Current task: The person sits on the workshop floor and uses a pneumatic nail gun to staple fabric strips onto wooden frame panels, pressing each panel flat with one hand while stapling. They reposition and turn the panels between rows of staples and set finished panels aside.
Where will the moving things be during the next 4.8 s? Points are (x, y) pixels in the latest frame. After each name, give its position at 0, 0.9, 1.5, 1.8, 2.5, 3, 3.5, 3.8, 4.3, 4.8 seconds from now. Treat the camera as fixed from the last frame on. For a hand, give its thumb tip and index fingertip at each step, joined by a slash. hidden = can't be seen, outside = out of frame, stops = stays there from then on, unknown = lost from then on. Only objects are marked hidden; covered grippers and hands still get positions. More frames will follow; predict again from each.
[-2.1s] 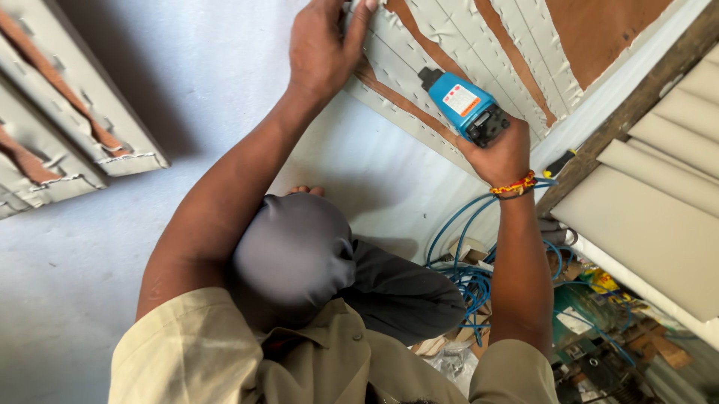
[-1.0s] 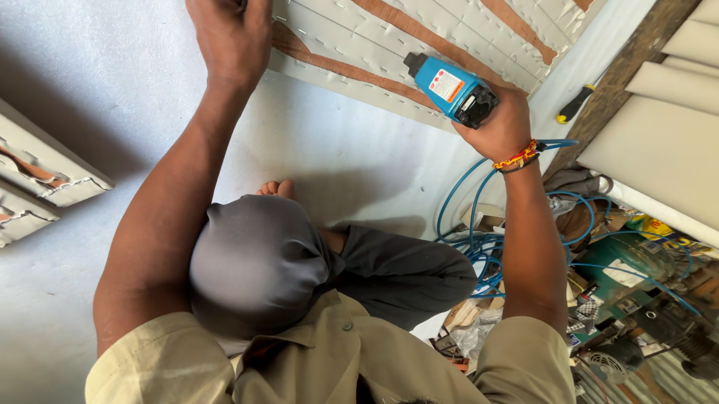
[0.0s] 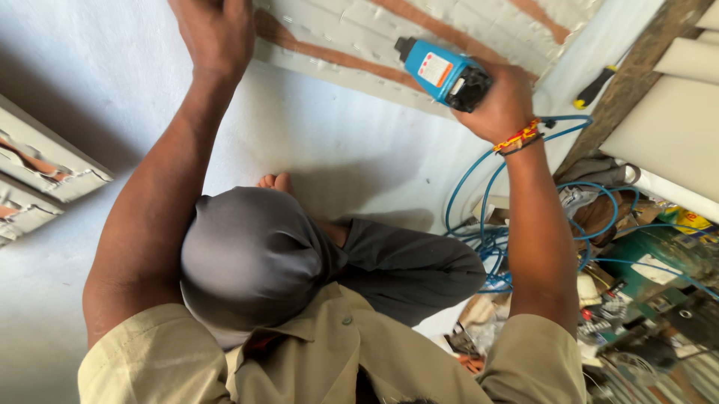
blue pneumatic staple gun: (444, 74) (484, 103) (481, 99) (481, 100) (508, 118) (505, 113) (500, 111) (540, 140) (510, 154) (405, 170)
large wooden panel with stapled fabric strips: (415, 42) (398, 63) stops
right hand: (450, 96)/(461, 78) (482, 121)/(494, 100) (482, 117)/(493, 98) (485, 119)/(494, 96) (507, 133)/(517, 120) (505, 131)/(516, 113) (504, 128)/(515, 113) (535, 163)/(547, 147) (512, 174)/(525, 150) (401, 190)/(409, 171)

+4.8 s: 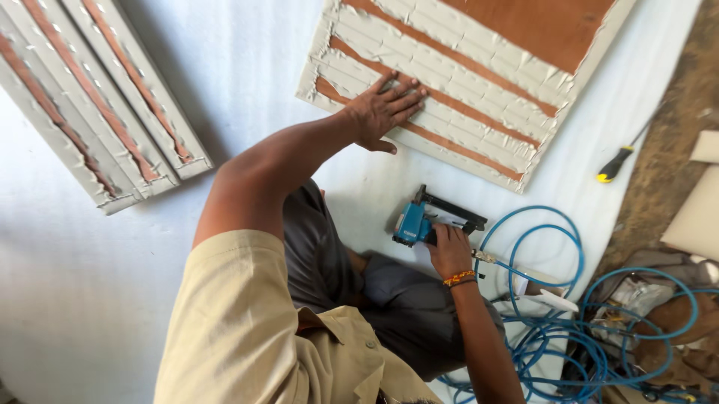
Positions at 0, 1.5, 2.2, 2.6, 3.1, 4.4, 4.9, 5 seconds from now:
blue pneumatic staple gun: (429, 221) (460, 227) (452, 231) stops
narrow fabric-wrapped panel with two brown stripes: (70, 107) (70, 107) (70, 107) (68, 93) (63, 104) (51, 123) (59, 135) (57, 134)
left hand: (394, 151)/(422, 101) outside (202, 69)/(182, 54) (124, 139)/(52, 133) (134, 135)/(57, 135) (174, 89)/(123, 52) (189, 77)/(150, 35) (189, 77)/(152, 36)
right hand: (428, 246)/(435, 225) (472, 243)/(475, 228) (434, 237)/(444, 240) (408, 256)/(423, 258) (402, 258)/(414, 262) (393, 254)/(400, 255) stops

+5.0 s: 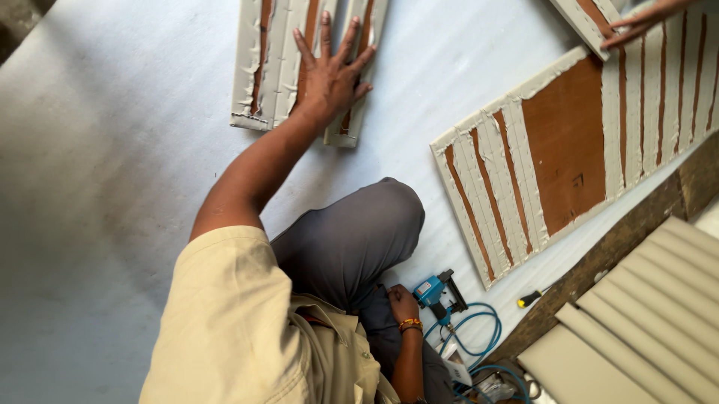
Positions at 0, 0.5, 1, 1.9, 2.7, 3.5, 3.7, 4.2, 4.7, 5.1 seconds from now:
blue pneumatic staple gun: (437, 295) (437, 295) (437, 295) (437, 295) (437, 295) (437, 295) (421, 313) (470, 337) (487, 318) (493, 318)
narrow fabric-wrapped panel with two brown stripes: (285, 58) (310, 57) (331, 14) (385, 115) stops
left hand: (374, 82)/(378, 41) (308, 83)/(358, 93) (285, 62)/(340, 67) (435, 270)/(471, 266) (437, 280)/(474, 269) (436, 278)/(472, 272) (435, 277)/(468, 270) (434, 279)/(468, 273) (438, 283)/(470, 276) (434, 282)/(463, 274)
right hand: (387, 286)/(389, 287) (397, 290)/(398, 289) (425, 307)/(431, 304) (469, 287)/(472, 289) (462, 286)/(470, 284) (452, 304)/(464, 306) (410, 326)/(420, 317) (459, 346)/(472, 337) (480, 328)/(486, 321) (486, 327)/(493, 321)

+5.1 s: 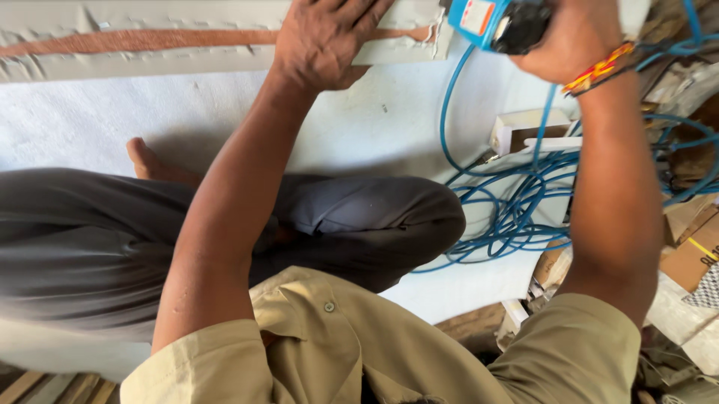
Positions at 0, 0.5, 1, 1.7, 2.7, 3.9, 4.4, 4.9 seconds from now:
blue pneumatic staple gun: (494, 20) (473, 28) (459, 18) (493, 40) (269, 72) (155, 24) (139, 4) (128, 2)
large wooden panel with stapled fabric strips: (202, 31) (202, 31) (202, 31) (202, 31) outside outside outside outside
left hand: (363, 66)/outside (369, 50)/outside (366, 42)/outside (367, 57)/outside outside outside outside outside
right hand: (512, 40)/(521, 12) (491, 51)/(499, 23) (480, 37)/(489, 14) (495, 69)/(511, 33) (304, 93)/(297, 50) (215, 58)/outside (200, 45)/outside (198, 44)/outside

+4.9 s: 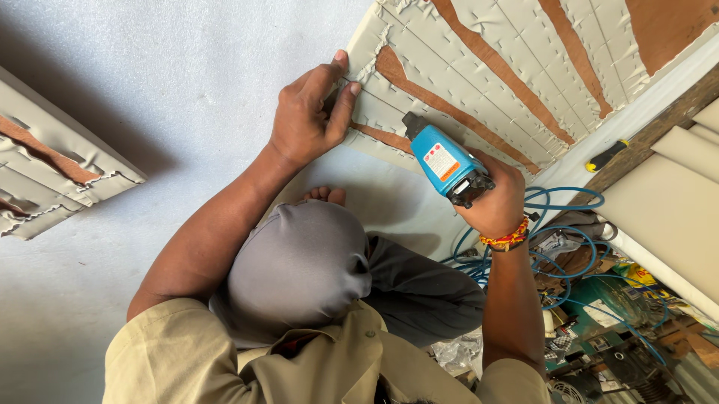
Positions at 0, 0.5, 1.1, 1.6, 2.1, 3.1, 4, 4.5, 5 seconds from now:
blue pneumatic staple gun: (447, 160) (471, 156) (418, 144) (424, 153) (499, 194) (504, 194) (523, 202) (554, 236) (495, 258)
large wooden panel with stapled fabric strips: (517, 73) (512, 75) (517, 47) (513, 54) (495, 110) (509, 153) (512, 157) (549, 193) (584, 252)
left hand: (353, 84)/(346, 66) (355, 82)/(348, 64) (357, 82)/(351, 59) (356, 80)/(350, 58) (347, 81)/(341, 74) (319, 76)/(305, 87) (292, 70)/(273, 75) (292, 64)/(276, 63) (305, 63)/(292, 45)
right hand: (451, 187)/(461, 149) (460, 177)/(479, 152) (431, 168)/(445, 137) (432, 166)/(449, 140) (489, 209)/(504, 187) (487, 202)/(500, 178) (497, 209)/(511, 188) (521, 237)/(533, 229) (474, 250)/(490, 241)

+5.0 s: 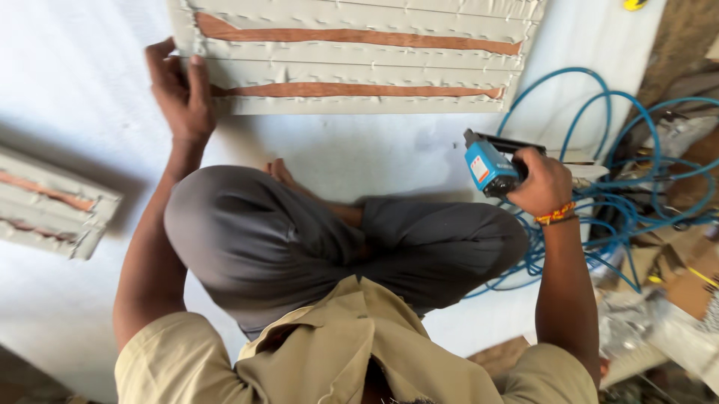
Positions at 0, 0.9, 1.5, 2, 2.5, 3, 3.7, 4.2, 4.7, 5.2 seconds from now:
blue pneumatic staple gun: (493, 165) (420, 183) (416, 190) (416, 190) (416, 190) (416, 190) (416, 190) (416, 190) hidden hidden
large wooden panel with stapled fabric strips: (354, 50) (357, 112) (357, 112) outside outside stops
narrow fabric-wrapped panel with two brown stripes: (51, 208) (51, 208) (51, 208) (51, 208) outside outside (54, 142) (88, 132) (88, 132) (93, 126)
left hand: (193, 60)/(183, 52) (204, 141)/(210, 141) (218, 94)/(215, 89) (213, 87)/(215, 91) (68, 189)/(26, 188) (40, 195)/outside (134, 198)/(117, 199) (180, 273)/(135, 269) (181, 277)/(137, 273) (181, 278)/(138, 273)
right hand: (504, 176)/(517, 157) (440, 185)/(439, 164) (423, 126)/(433, 117) (416, 103)/(430, 96) (438, 160)/(450, 148) (436, 182)/(442, 160) (465, 169)/(469, 143) (411, 134)/(424, 123) (41, 142)/(0, 91) (27, 93)/(32, 86)

